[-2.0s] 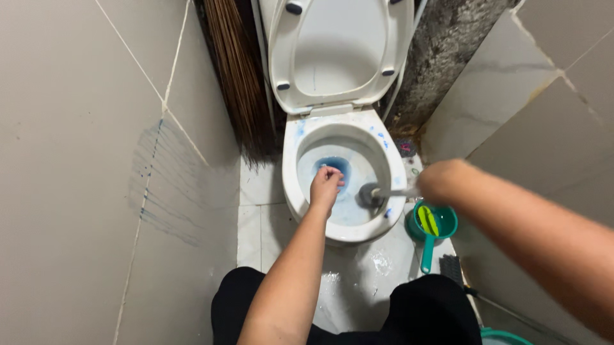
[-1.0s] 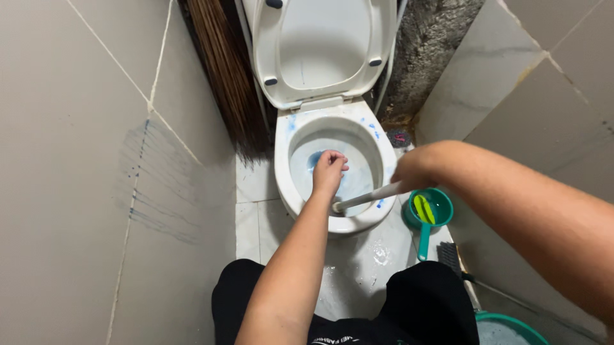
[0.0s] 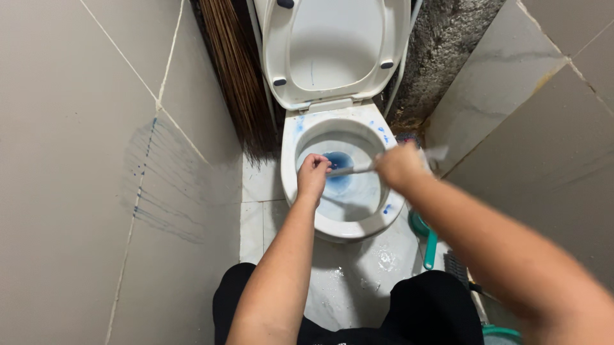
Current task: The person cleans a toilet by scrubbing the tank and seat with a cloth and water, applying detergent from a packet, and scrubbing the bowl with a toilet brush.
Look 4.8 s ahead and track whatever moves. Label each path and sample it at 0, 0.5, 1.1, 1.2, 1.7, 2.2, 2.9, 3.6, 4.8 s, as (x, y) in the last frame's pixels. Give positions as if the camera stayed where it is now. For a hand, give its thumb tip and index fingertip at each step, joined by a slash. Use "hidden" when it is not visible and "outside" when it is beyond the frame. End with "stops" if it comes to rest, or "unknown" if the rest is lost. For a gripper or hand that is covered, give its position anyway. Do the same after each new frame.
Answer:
toilet brush with gray head and white handle: (365, 170) (349, 187) (350, 203) (347, 208) (333, 203) (340, 177) (364, 158) (403, 180) (413, 197)
left hand: (327, 163)/(326, 162) (312, 163)/(312, 161) (300, 166)/(300, 164) (299, 165)/(301, 164) (298, 162)/(299, 161) (305, 164)/(306, 164) (309, 165)/(310, 165) (329, 168)/(330, 167) (336, 171)/(338, 171)
right hand: (375, 162)/(386, 172) (366, 197)/(367, 198) (370, 221)/(373, 216) (374, 223)/(377, 219) (353, 216)/(354, 212) (356, 193)/(351, 183) (386, 178)/(375, 171) (417, 188)/(418, 187) (441, 201)/(430, 192)

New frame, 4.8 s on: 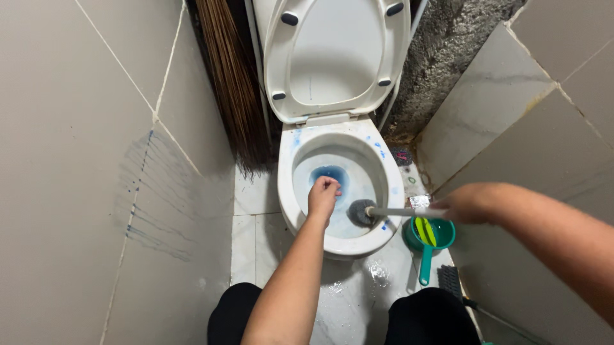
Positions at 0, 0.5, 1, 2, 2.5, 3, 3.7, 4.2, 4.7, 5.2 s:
toilet brush with gray head and white handle: (413, 212) (387, 208) (400, 213) (387, 216) (380, 211) (392, 201) (370, 216) (373, 218) (389, 208) (392, 227)
left hand: (335, 184)/(336, 183) (335, 181)/(336, 180) (346, 179)/(347, 178) (346, 176)/(347, 175) (341, 177)/(342, 175) stops
right hand: (441, 216)/(430, 207) (415, 213)/(402, 206) (426, 212)/(412, 211) (422, 213)/(404, 208) (410, 214)/(400, 206) (413, 214)/(410, 211) (394, 228)/(388, 217) (400, 230)/(398, 228) (412, 228)/(414, 223) (421, 239)/(420, 236)

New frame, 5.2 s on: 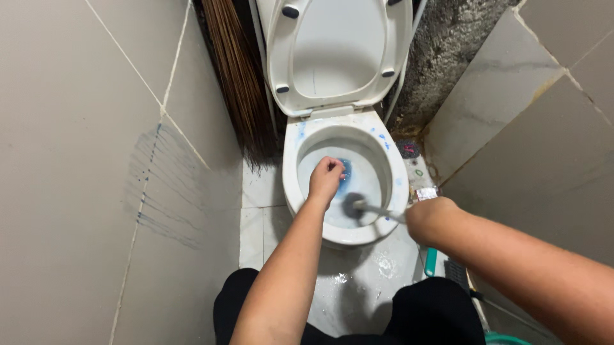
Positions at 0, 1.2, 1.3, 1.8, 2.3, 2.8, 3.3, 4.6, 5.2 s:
toilet brush with gray head and white handle: (392, 215) (335, 207) (335, 211) (329, 200) (374, 193) (349, 194) (360, 185) (354, 191) (378, 169)
left hand: (340, 167)/(341, 167) (293, 165)/(293, 163) (294, 166)/(295, 164) (311, 169)/(312, 168) (315, 170)/(316, 169) stops
right hand: (420, 225)/(420, 223) (353, 230)/(353, 218) (357, 236)/(356, 223) (345, 223)/(344, 211) (392, 208)/(393, 205) (362, 210)/(358, 196) (375, 196)/(367, 187) (363, 205)/(361, 191) (403, 178)/(388, 169)

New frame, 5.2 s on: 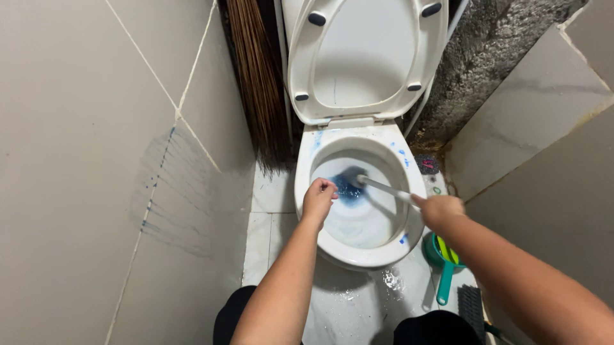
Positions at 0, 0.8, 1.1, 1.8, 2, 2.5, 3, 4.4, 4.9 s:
toilet brush with gray head and white handle: (397, 194) (377, 233) (418, 229) (417, 230) (407, 234) (400, 240) (393, 219) (346, 222) (351, 210)
left hand: (332, 186)/(333, 185) (307, 195)/(308, 194) (303, 206)/(304, 204) (316, 211)/(316, 210) (323, 208)/(322, 206) (356, 209)/(357, 207) (391, 238)/(390, 251) (319, 247)/(325, 244) (331, 225)/(332, 222)
right hand: (424, 207)/(408, 195) (399, 252)/(391, 237) (433, 256)/(421, 242) (439, 242)/(438, 235) (411, 246)/(412, 240) (416, 256)/(420, 254) (392, 224)/(382, 233) (374, 243)/(369, 247) (383, 248)/(379, 251)

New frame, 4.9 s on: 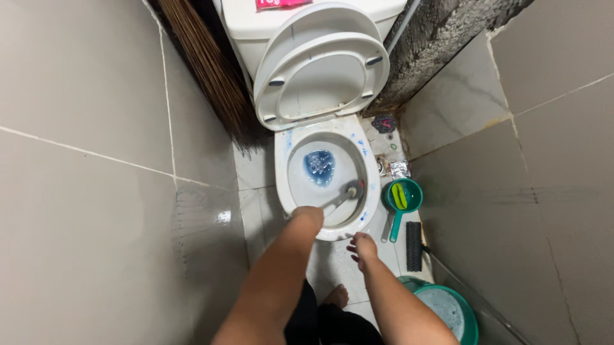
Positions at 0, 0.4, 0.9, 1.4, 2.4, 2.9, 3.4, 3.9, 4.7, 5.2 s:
toilet brush with gray head and white handle: (328, 208) (332, 192) (345, 228) (365, 206) (357, 164) (325, 170) (341, 171) (389, 163) (379, 164) (387, 194)
left hand: (314, 223)/(314, 218) (335, 217)/(329, 206) (347, 257)/(347, 253) (354, 245)/(355, 234) (248, 169)/(249, 164) (244, 166)/(243, 162) (262, 163)/(263, 159) (284, 161)/(283, 158) (304, 167)/(304, 163) (309, 178)/(309, 173)
right hand: (355, 232)/(353, 233) (366, 233)/(362, 231) (355, 234)/(351, 236) (368, 220)/(364, 228) (355, 176)/(362, 167) (332, 189)/(334, 175) (346, 183)/(347, 186) (388, 187)/(396, 173) (380, 184)/(387, 168) (390, 219)/(397, 202)

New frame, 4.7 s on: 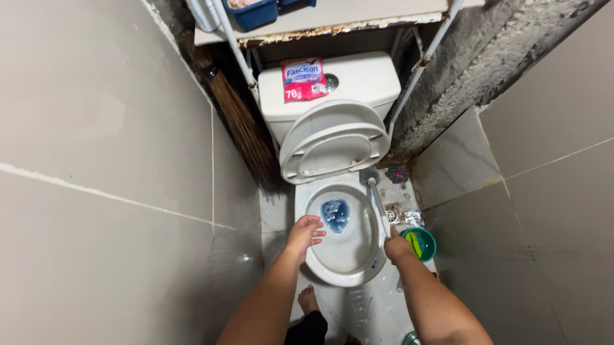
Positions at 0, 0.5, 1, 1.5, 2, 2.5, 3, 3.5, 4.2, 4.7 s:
toilet brush with gray head and white handle: (384, 217) (390, 244) (413, 291) (409, 312) (418, 319) (416, 334) (424, 326) (393, 329) (374, 320) (361, 293)
left hand: (319, 223)/(319, 219) (323, 233)/(323, 228) (334, 250)/(334, 244) (349, 280)/(347, 272) (352, 300)/(350, 290) (353, 302)/(350, 293) (352, 304)/(350, 294) (348, 303)/(347, 294) (324, 295)/(324, 287) (301, 284)/(299, 276)
right hand: (384, 235)/(391, 220) (393, 267)/(399, 251) (425, 319)/(423, 300) (421, 333)/(420, 313) outside/(427, 327) outside/(429, 337) outside/(433, 332) outside/(407, 332) (394, 344)/(391, 322) (372, 315)/(372, 298)

